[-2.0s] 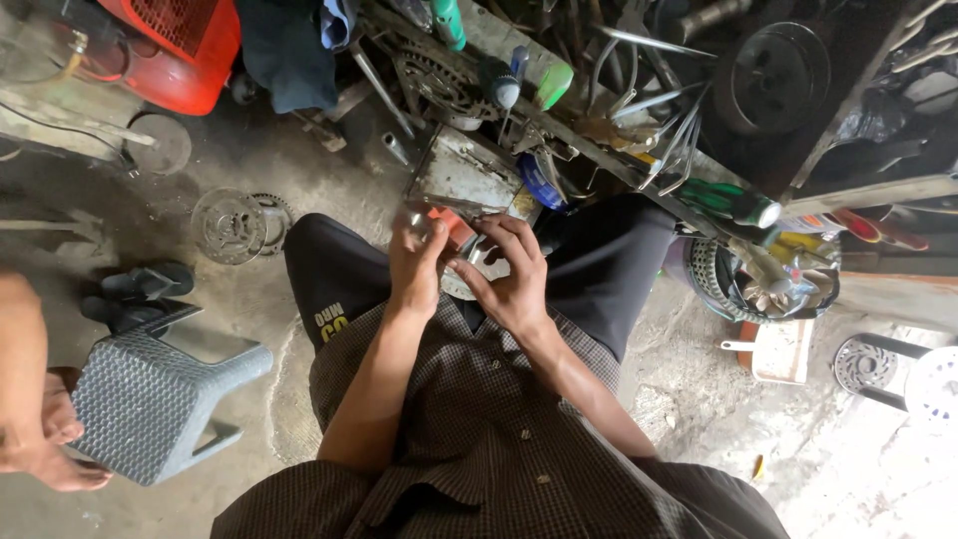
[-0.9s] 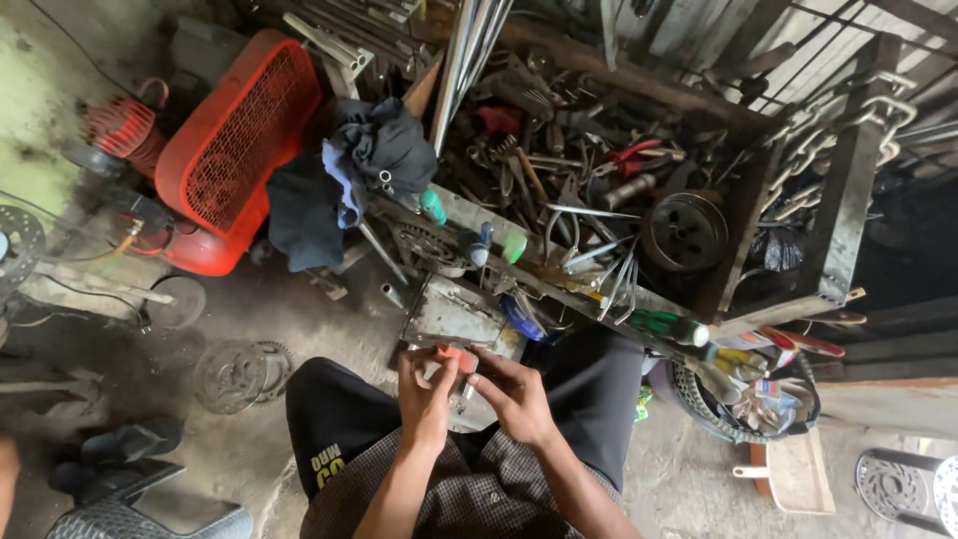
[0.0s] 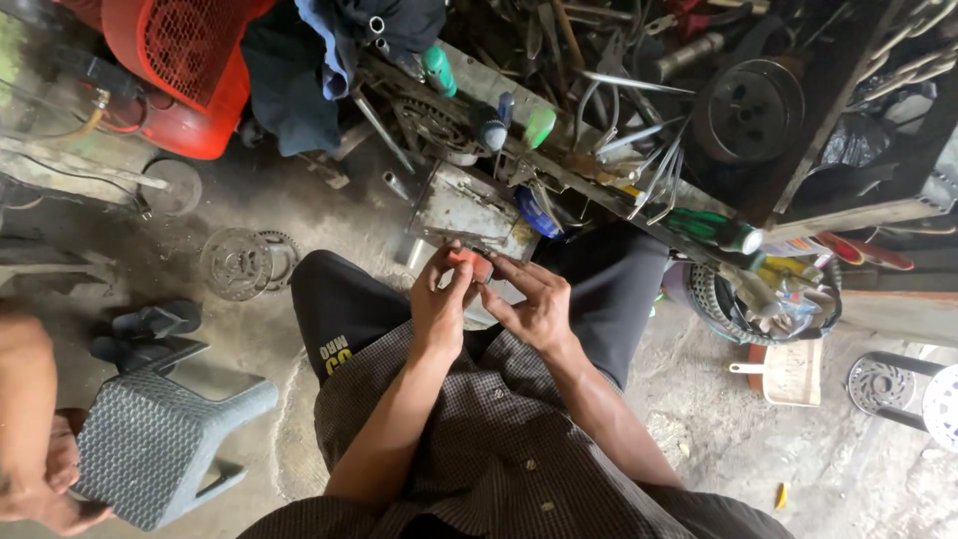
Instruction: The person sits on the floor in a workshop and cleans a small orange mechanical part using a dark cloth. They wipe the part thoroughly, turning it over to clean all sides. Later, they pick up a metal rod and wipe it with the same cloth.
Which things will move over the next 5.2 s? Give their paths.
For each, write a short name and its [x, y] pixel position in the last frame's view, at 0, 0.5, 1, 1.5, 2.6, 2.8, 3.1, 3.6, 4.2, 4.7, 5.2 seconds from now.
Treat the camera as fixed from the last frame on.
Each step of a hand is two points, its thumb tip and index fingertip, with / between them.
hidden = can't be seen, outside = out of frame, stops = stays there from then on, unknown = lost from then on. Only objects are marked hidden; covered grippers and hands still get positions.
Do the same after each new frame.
small orange mechanical part: [470, 265] [475, 274] [472, 283] [473, 290] [479, 292] [479, 294] [481, 300] [500, 291] [495, 302] [496, 298] [505, 299]
left hand: [465, 264]/[461, 245] [459, 261]/[463, 261] [453, 257]/[466, 269] [461, 265]/[464, 281] [488, 289]/[472, 276] [484, 286]/[473, 279] [456, 276]/[474, 273] [481, 292]/[483, 272] [468, 300]/[480, 285] [471, 299]/[480, 279] [481, 305]/[485, 281]
right hand: [484, 291]/[496, 253] [491, 290]/[499, 255] [482, 310]/[493, 257] [480, 319]/[488, 267] [501, 301]/[494, 279] [504, 302]/[496, 279] [481, 324]/[489, 273] [484, 315]/[505, 266] [513, 317]/[504, 289] [522, 310]/[510, 293] [529, 307]/[521, 281]

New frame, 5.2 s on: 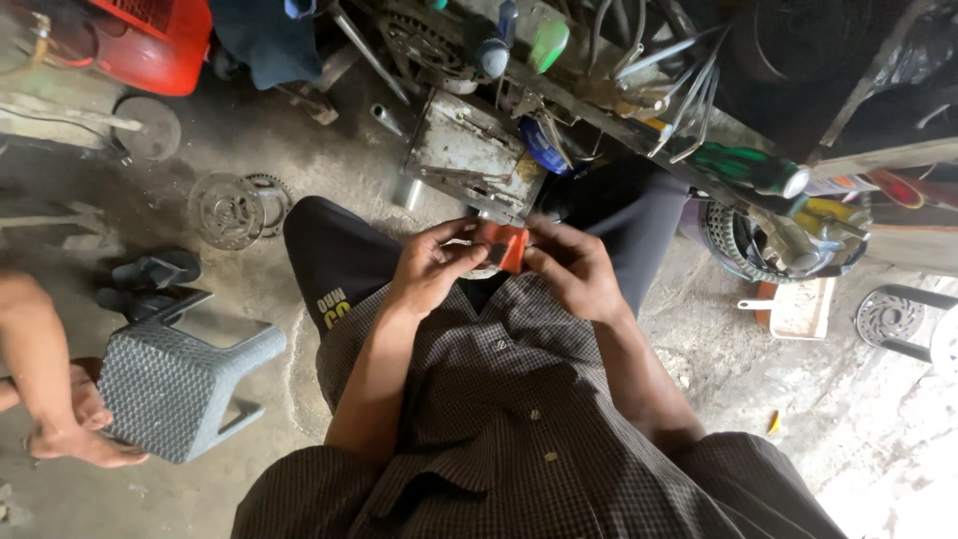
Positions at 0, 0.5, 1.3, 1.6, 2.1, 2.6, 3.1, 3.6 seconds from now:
small orange mechanical part: [504, 247] [514, 252] [522, 251] [521, 255] [522, 257] [519, 254] [523, 264] [502, 254]
left hand: [480, 254]/[483, 228] [488, 263]/[484, 240] [503, 270]/[493, 236] [502, 275]/[493, 242] [505, 279]/[497, 242] [501, 271]/[496, 244] [506, 281]/[494, 250] [492, 272]/[485, 240]
right hand: [530, 256]/[521, 227] [516, 275]/[518, 231] [527, 273]/[523, 239] [527, 276]/[522, 240] [531, 279]/[523, 243] [526, 279]/[523, 242] [528, 286]/[524, 251] [517, 277]/[526, 248]

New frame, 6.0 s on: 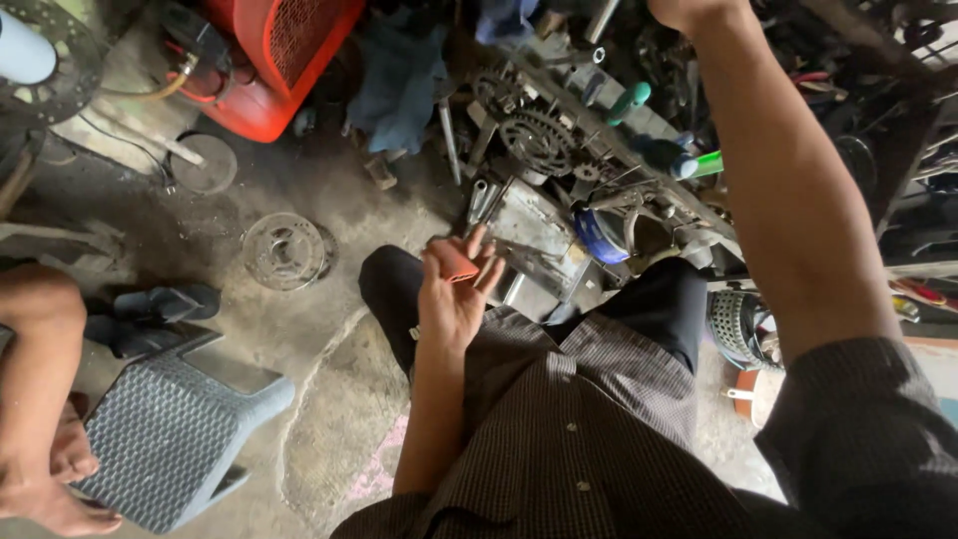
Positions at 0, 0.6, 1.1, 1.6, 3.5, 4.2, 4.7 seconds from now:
small orange mechanical part: [454, 262] hidden hidden [518, 238] [526, 281] [524, 277] [510, 272]
dark cloth with blue patch: [509, 18] [444, 198] [524, 205] [541, 207] [541, 258] [537, 258] [522, 251]
left hand: [425, 248]/[457, 238] [447, 239]/[458, 215] [526, 243]/[523, 184] [550, 260]/[527, 214] [476, 369]/[470, 365] [479, 335]/[468, 331] [531, 290]/[513, 256]

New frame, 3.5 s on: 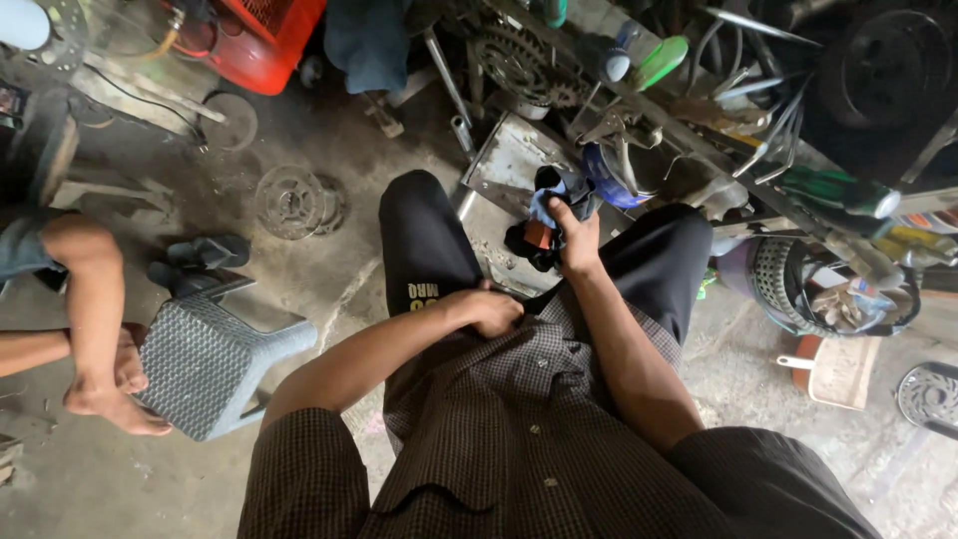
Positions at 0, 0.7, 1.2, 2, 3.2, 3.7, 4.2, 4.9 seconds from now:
small orange mechanical part: [537, 235] [538, 231] [520, 227] [482, 234] [481, 210] [499, 230] [481, 209] [501, 194]
dark cloth with blue patch: [554, 210] [551, 212] [535, 207] [513, 229] [506, 220] [512, 223] [501, 222] [500, 226]
left hand: [507, 327]/[503, 323] [488, 292]/[478, 289] [538, 244]/[517, 210] [476, 212]/[482, 206] [470, 203]/[469, 196] [488, 208]/[496, 203] [467, 208]/[468, 198] [494, 210]/[497, 181]
right hand: [554, 202]/[555, 195] [551, 199]/[551, 199] [538, 198]/[532, 199] [520, 217]/[518, 204] [522, 209]/[524, 177] [533, 198]/[527, 186] [518, 210]/[519, 188] [520, 205]/[514, 201]

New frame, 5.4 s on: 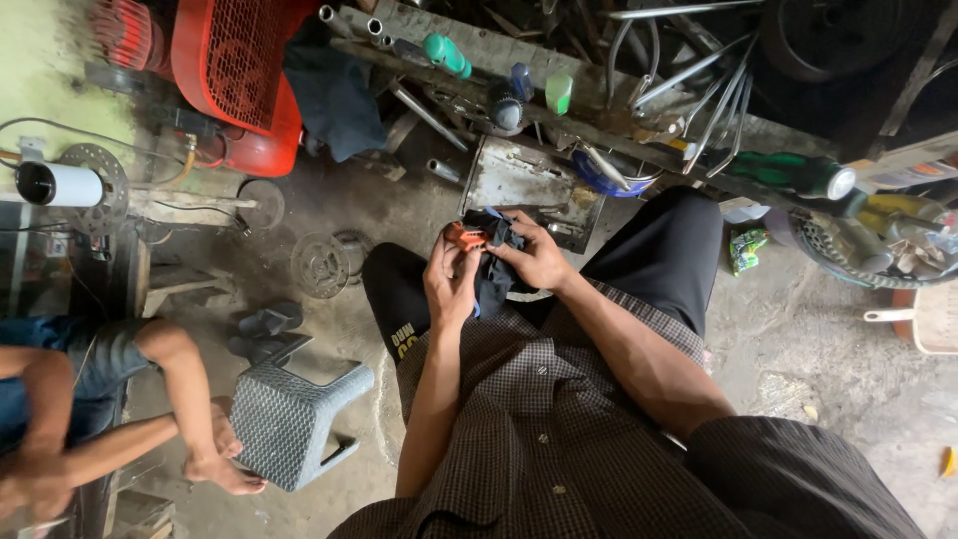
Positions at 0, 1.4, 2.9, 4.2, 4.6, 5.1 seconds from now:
small orange mechanical part: [469, 240] [479, 273] [461, 254] [453, 258] stops
left hand: [477, 251]/[455, 223] [496, 291]/[461, 247] [462, 262]/[444, 237] [443, 265]/[432, 238] [439, 257]/[445, 238] [443, 263]/[449, 244]
right hand: [491, 249]/[487, 233] [501, 257]/[496, 245] [494, 254]/[489, 235] [504, 230]/[491, 237] [479, 269]/[472, 251] [511, 232]/[499, 226]

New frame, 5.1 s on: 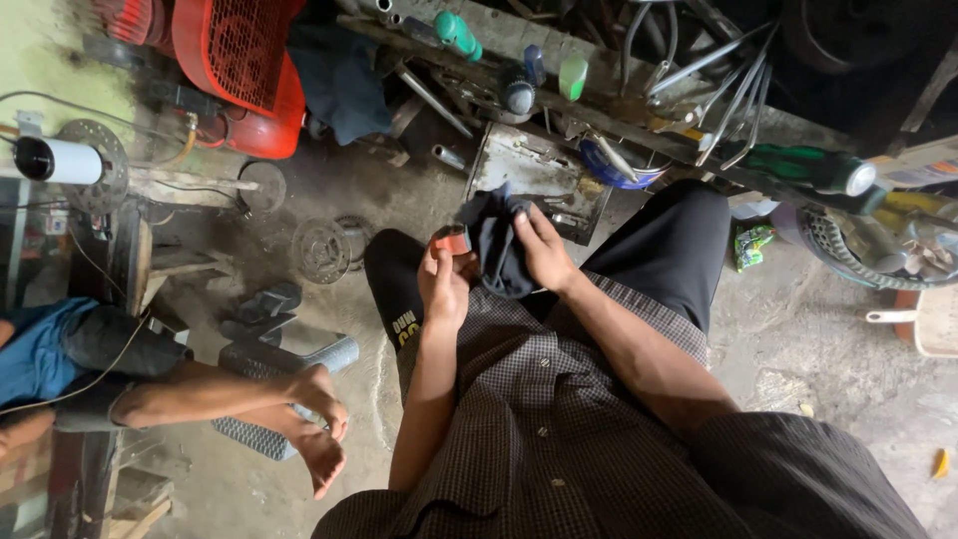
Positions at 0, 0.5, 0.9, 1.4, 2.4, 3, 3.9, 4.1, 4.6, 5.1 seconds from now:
small orange mechanical part: [452, 243] [470, 246] [454, 240] [471, 233] [476, 246] [472, 239] [440, 245] [445, 245] [452, 246] [457, 245]
dark cloth with blue patch: [501, 240] [504, 231] [498, 244] [517, 224] [515, 218] [522, 215] [488, 243] [472, 251] [473, 260] [477, 269]
left hand: [443, 252]/[449, 233] [465, 245]/[480, 243] [439, 241]/[453, 228] [467, 239]/[465, 222] [466, 247]/[476, 236] [459, 251]/[468, 224] [414, 238]/[448, 225] [422, 239]/[454, 230] [431, 246]/[458, 228] [423, 250]/[449, 231]
right hand: [512, 222]/[500, 215] [514, 216]/[517, 212] [505, 252]/[495, 223] [517, 232]/[518, 209] [518, 231]/[526, 219] [519, 227]/[528, 222] [490, 265]/[485, 236] [474, 282]/[469, 260] [475, 279]/[477, 262] [474, 294]/[472, 278]

